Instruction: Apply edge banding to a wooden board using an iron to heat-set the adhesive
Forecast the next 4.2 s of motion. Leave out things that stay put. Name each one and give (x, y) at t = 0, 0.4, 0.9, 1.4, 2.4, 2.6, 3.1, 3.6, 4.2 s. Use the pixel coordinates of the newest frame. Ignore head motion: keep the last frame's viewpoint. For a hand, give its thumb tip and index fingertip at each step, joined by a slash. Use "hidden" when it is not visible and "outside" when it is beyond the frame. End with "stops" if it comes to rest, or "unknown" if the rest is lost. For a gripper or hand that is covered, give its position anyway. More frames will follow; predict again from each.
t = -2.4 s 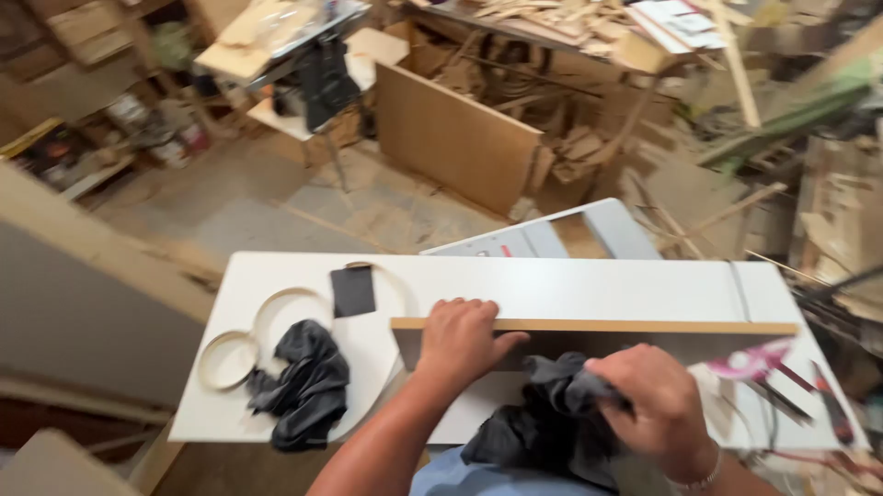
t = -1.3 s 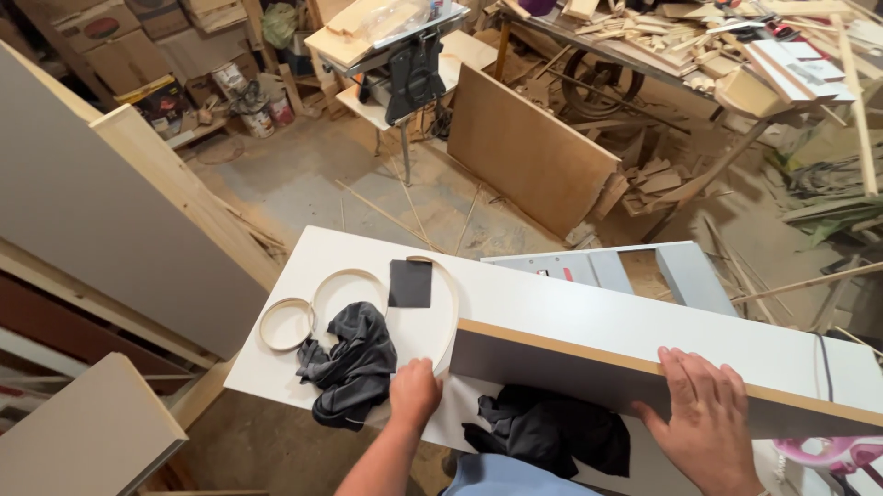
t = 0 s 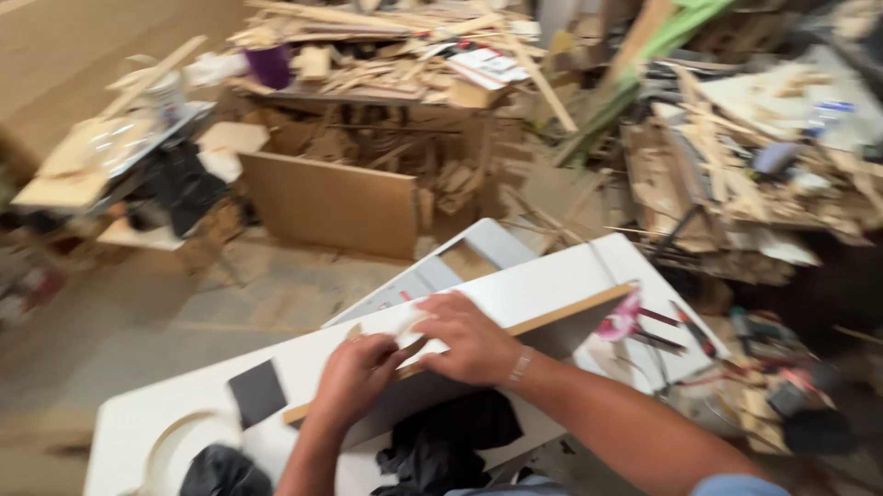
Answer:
long cream edge banding strip: (403, 331) (461, 324) (500, 316) (496, 320) (466, 339) (469, 339) (465, 346) (462, 340) (479, 337)
left hand: (406, 353)/(392, 367) (390, 347)/(383, 360) (395, 352)/(386, 363) (393, 349)/(380, 361) (287, 397)/(284, 413) (296, 401)/(294, 418) (291, 407)/(284, 423) (288, 427)/(306, 414) (294, 422)/(292, 422)
right hand: (416, 363)/(415, 332) (518, 305)/(538, 308) (610, 274)/(636, 281) (622, 277)/(626, 283) (623, 273)/(629, 282) (621, 272)/(627, 281) (628, 279)/(630, 285) (624, 277)/(628, 289) (629, 272)/(633, 281)

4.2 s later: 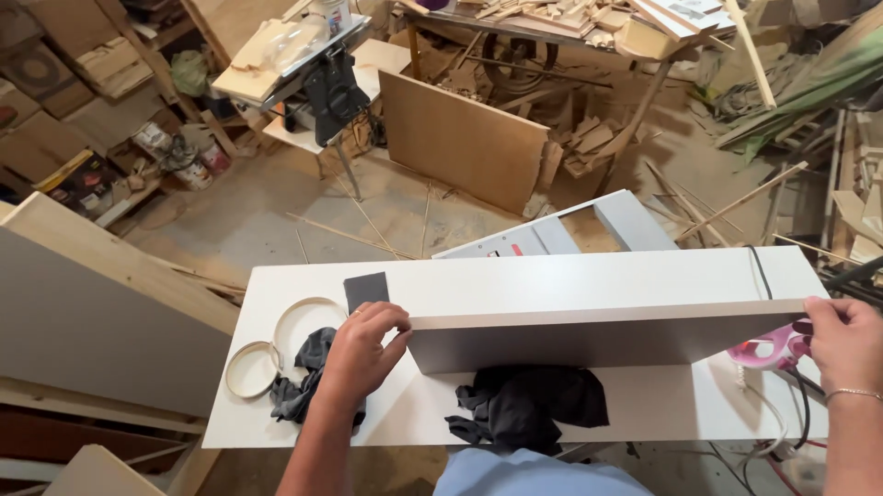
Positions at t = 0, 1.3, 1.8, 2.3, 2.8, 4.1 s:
long cream edge banding strip: (600, 313) (581, 318) (578, 312) (595, 308) (618, 311) (591, 313)
left hand: (406, 332)/(405, 332) (397, 335)/(401, 331) (392, 331)/(404, 325) (621, 374)/(626, 316) (456, 333)/(427, 309) (384, 326)/(378, 324)
right hand: (811, 295)/(812, 308) (810, 305)/(815, 315) (644, 342)/(658, 303) (625, 346)/(631, 308) (629, 368)/(639, 311) (651, 327)/(638, 319)

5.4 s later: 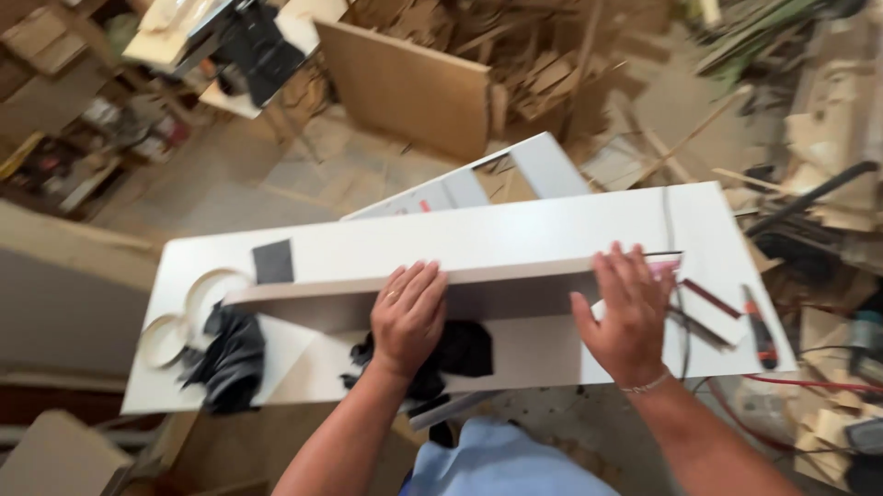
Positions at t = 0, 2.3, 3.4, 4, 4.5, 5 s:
dark gray cloth: (448, 355) hidden (530, 224) (518, 215) (433, 206) (399, 217)
long cream edge banding strip: (462, 274) (425, 278) (397, 287) stops
left hand: (444, 290)/(448, 276) (445, 308)/(445, 275) (522, 276)/(502, 258) (485, 211)/(491, 198) (332, 175)/(340, 164) (301, 181)/(303, 171)

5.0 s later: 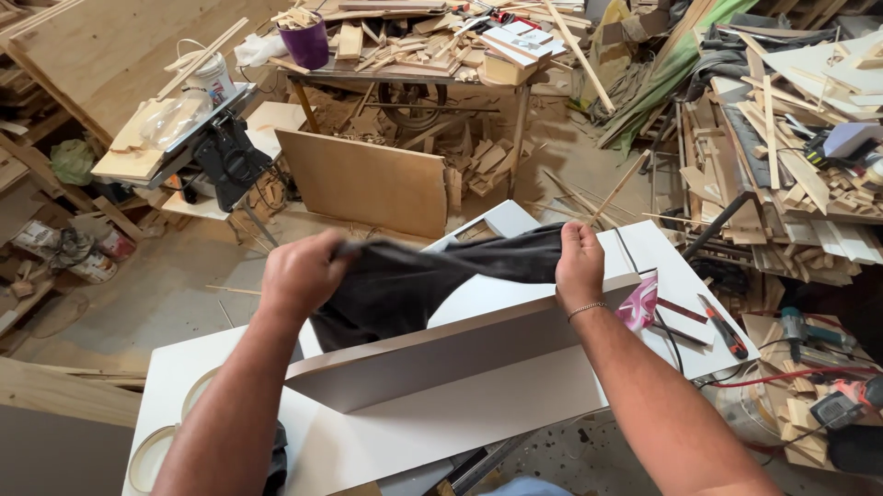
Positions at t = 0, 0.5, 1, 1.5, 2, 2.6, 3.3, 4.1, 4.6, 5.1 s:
dark gray cloth: (421, 280) (408, 281) (411, 293) (388, 275) (441, 312) (463, 312) (462, 361) (468, 357) (459, 356) (455, 354)
left hand: (344, 255)/(344, 246) (267, 265)/(281, 254) (262, 303)/(253, 292) (185, 295)/(197, 284) (329, 358)/(320, 344) (351, 362)/(337, 341) (339, 364)/(334, 346) (268, 387)/(274, 383) (280, 393)/(282, 395) (292, 394)/(285, 410)
right hand: (571, 222)/(562, 232) (568, 224)/(559, 234) (572, 225)/(563, 235) (576, 221)/(567, 233) (584, 222)/(574, 228) (610, 195)/(607, 199) (625, 278)/(628, 270) (632, 275)/(643, 267) (628, 269)/(636, 269) (630, 272)/(633, 272)

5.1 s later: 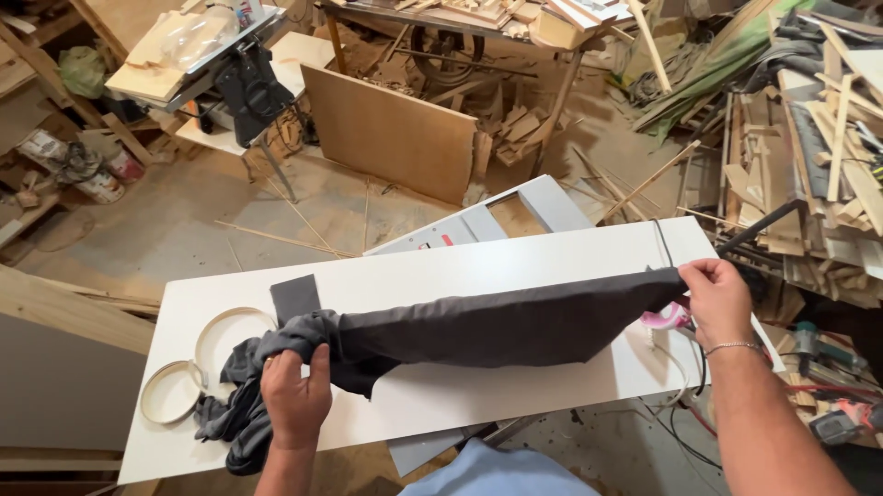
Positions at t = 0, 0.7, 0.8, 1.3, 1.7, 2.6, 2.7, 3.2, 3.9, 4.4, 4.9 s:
dark gray cloth: (490, 328) (481, 328) (482, 331) (484, 326) (483, 333) (493, 330) (493, 330) (484, 324) (481, 323) (477, 319) (499, 305)
left hand: (320, 348)/(310, 362) (318, 346)/(311, 334) (318, 345)/(312, 332) (316, 347)/(305, 338) (312, 350)/(305, 375) (334, 342)/(330, 336) (331, 340)/(322, 335) (324, 333)/(323, 328) (326, 329)/(319, 322) (600, 301)/(599, 280) (601, 289)/(595, 284)
right hand: (683, 267)/(687, 268) (676, 294)/(685, 293) (683, 295)/(685, 300) (728, 260)/(729, 264) (669, 273)/(669, 265) (686, 290)/(685, 274) (687, 289)/(676, 267) (671, 295)/(664, 268) (661, 297)/(668, 261) (674, 282)/(668, 260) (688, 277)/(685, 271)

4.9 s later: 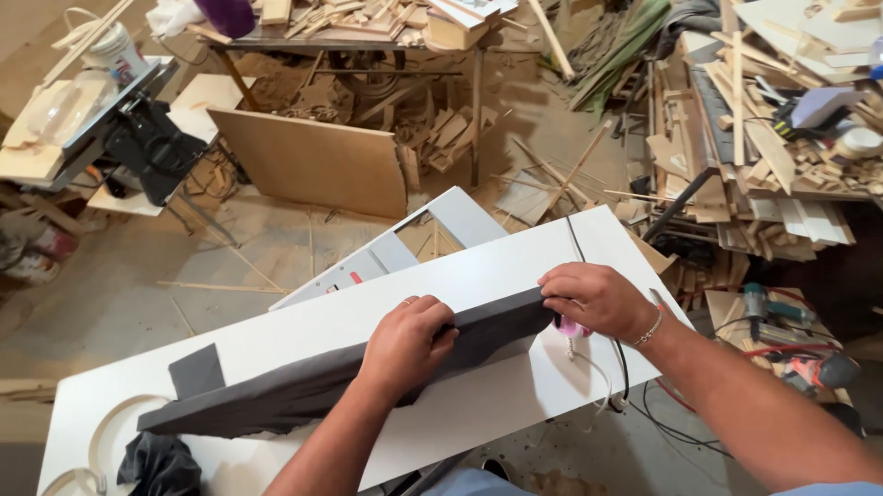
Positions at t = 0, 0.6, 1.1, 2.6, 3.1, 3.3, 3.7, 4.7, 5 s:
dark gray cloth: (338, 376) (346, 377) (348, 382) (334, 389) (407, 359) (391, 363) (386, 366) (389, 370) (430, 348)
left hand: (453, 334)/(446, 329) (451, 332)/(449, 328) (452, 335)/(448, 332) (450, 341)/(441, 337) (230, 398)/(208, 404) (154, 411)/(153, 422) (146, 416)/(147, 434) (203, 385)/(188, 379) (413, 348)/(406, 343)
right hand: (545, 303)/(541, 295) (552, 295)/(559, 288) (555, 291)/(563, 294) (550, 303)/(548, 298) (559, 290)/(554, 284) (563, 288)/(558, 283) (565, 288)/(562, 286) (554, 300)/(550, 297) (554, 300)/(544, 295)

